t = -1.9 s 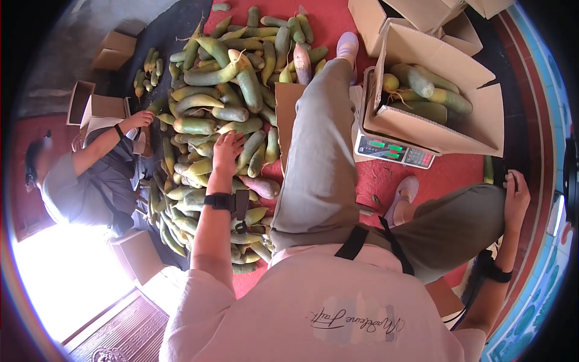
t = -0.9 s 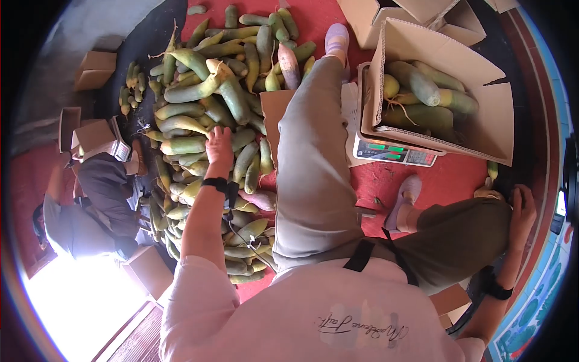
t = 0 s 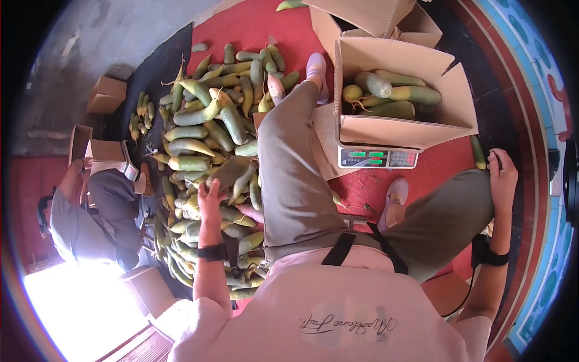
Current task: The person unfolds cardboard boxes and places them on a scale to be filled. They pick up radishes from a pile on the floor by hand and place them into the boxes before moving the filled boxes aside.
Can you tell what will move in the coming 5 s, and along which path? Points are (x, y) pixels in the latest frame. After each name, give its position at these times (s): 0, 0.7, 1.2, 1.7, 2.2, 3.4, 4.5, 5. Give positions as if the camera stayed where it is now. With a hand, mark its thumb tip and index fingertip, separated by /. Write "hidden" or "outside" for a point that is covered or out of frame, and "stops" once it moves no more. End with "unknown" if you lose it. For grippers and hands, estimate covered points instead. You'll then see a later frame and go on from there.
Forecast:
thick green radish with yellow root end: (228, 174) (345, 185) (384, 168) (450, 102) (421, 112) stops
left hand: (214, 180)/(212, 178) (303, 185)/(319, 172) (324, 172)/(348, 167) (301, 154)/(317, 155) (302, 155)/(318, 157) (305, 153)/(319, 152) (315, 154)/(329, 154) (314, 117)/(327, 120)
right hand: (494, 154)/(494, 151) (410, 215)/(414, 180) (443, 176)/(438, 184) (465, 94)/(470, 100) (463, 100)/(463, 101) (451, 308)/(448, 314) (471, 261)/(476, 260) (489, 154)/(489, 152)

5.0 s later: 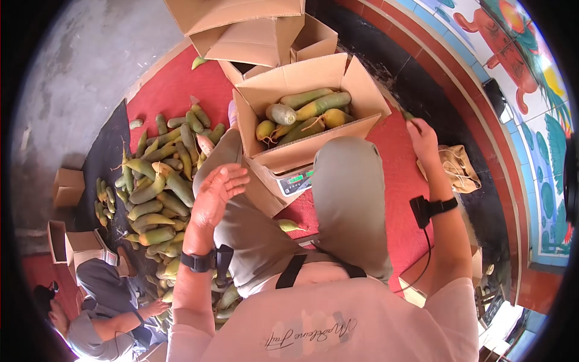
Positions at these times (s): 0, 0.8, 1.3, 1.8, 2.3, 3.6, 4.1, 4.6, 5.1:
open cardboard box of radishes: (308, 113) (314, 109) (377, 113) (432, 164) (429, 190) (437, 212) (443, 237) (378, 244) (378, 244)
open brown cardboard box: (231, 14) (231, 14) (231, 14) (231, 14) (231, 14) (231, 14) (231, 14) (231, 14) outside
left hand: (223, 168)/(237, 165) (247, 132)/(242, 144) (299, 97)/(291, 106) (385, 148)/(379, 154) (353, 134)/(346, 145) (233, 164)/(222, 151) (231, 168)/(221, 154) (233, 170)/(219, 157) (226, 172)/(213, 160)
right hand: (409, 124)/(410, 122) (369, 91)/(370, 92) (431, 128)/(435, 133) (477, 198)/(480, 201) (467, 192)/(468, 187) (404, 203)/(406, 194) (407, 257)/(409, 250) (377, 113)/(381, 106) outside

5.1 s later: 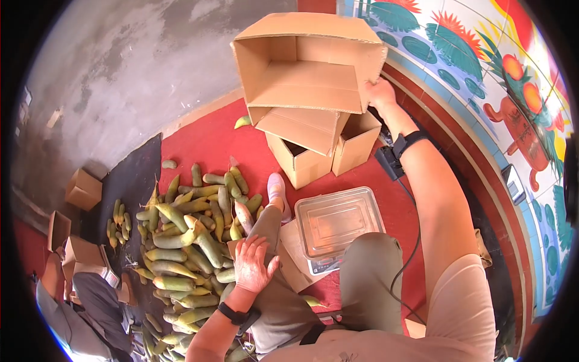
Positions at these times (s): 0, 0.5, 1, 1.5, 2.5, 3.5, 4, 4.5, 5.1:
open brown cardboard box: (308, 65) (380, 72) (424, 160) (374, 201) (348, 203) stops
left hand: (279, 258)/(267, 244) (274, 256)/(262, 244) (278, 256)/(266, 243) (276, 255)/(264, 244) (281, 254)/(270, 244) (284, 254)/(275, 245) (261, 286)/(254, 276) (229, 312)/(231, 297) (215, 293)/(215, 286)
right hand: (363, 81)/(367, 82) (444, 111)/(440, 108) (495, 178)/(490, 177) (434, 188)/(429, 191) (417, 192)/(422, 186) (467, 260)/(470, 254) (449, 249)/(453, 242) (442, 247)/(446, 241) (434, 248)/(436, 241)

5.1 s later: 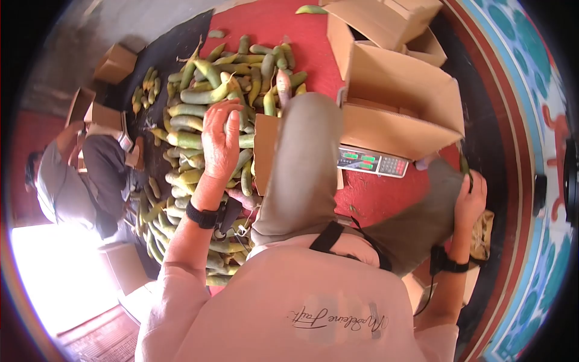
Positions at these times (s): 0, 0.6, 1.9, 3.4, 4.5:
flat cardboard sheet: (268, 152) (277, 151) (281, 152) (294, 157) (240, 110)
left hand: (237, 112)/(239, 109) (256, 160)/(250, 160) (263, 181)/(259, 179) (292, 173)/(292, 165) (226, 144)/(212, 139)
right hand: (469, 176)/(473, 171) (470, 184)/(473, 178) (464, 183)/(467, 179) (465, 184)/(468, 180) (456, 160)/(459, 153)

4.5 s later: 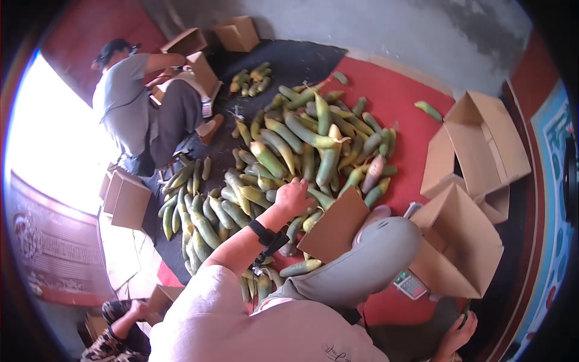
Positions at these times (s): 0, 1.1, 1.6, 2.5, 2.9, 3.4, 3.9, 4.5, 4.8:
small green radish: hidden (454, 281) (468, 262) (451, 249) (444, 244) stops
flat cardboard sheet: (335, 224) (335, 224) (335, 224) (335, 224) (335, 224) (335, 224) (335, 224) (356, 229) (349, 230)
left hand: (313, 201)/(303, 188) (474, 259)/(467, 250) (428, 252)/(430, 239) (431, 257)/(424, 249) (444, 218)/(436, 210) (360, 152)/(353, 154) (352, 158)/(346, 163) (349, 225)/(348, 230) (346, 226)/(344, 231)
right hand: (466, 316)/(471, 311) (465, 298)/(480, 281) (481, 263)/(488, 258) (461, 268)/(459, 267) (483, 298)/(486, 292) (474, 315)/(478, 310) stops

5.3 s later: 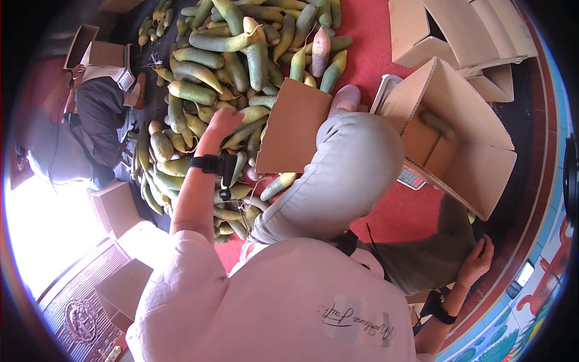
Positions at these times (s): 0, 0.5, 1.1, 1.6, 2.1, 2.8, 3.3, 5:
large green radish with yellow tip: hidden hidden (229, 111) (387, 167) (507, 208) (451, 179) stops
left hand: (242, 120)/(239, 119) (243, 165)/(238, 151) (203, 121)/(196, 109) (328, 169)/(334, 103) outside unknown
right hand: (483, 241)/(486, 235) (484, 241)/(486, 236) (485, 232)/(488, 224) (426, 238)/(463, 194) (491, 191)/(503, 184) (469, 169)/(470, 169) (488, 234)/(491, 229) unknown

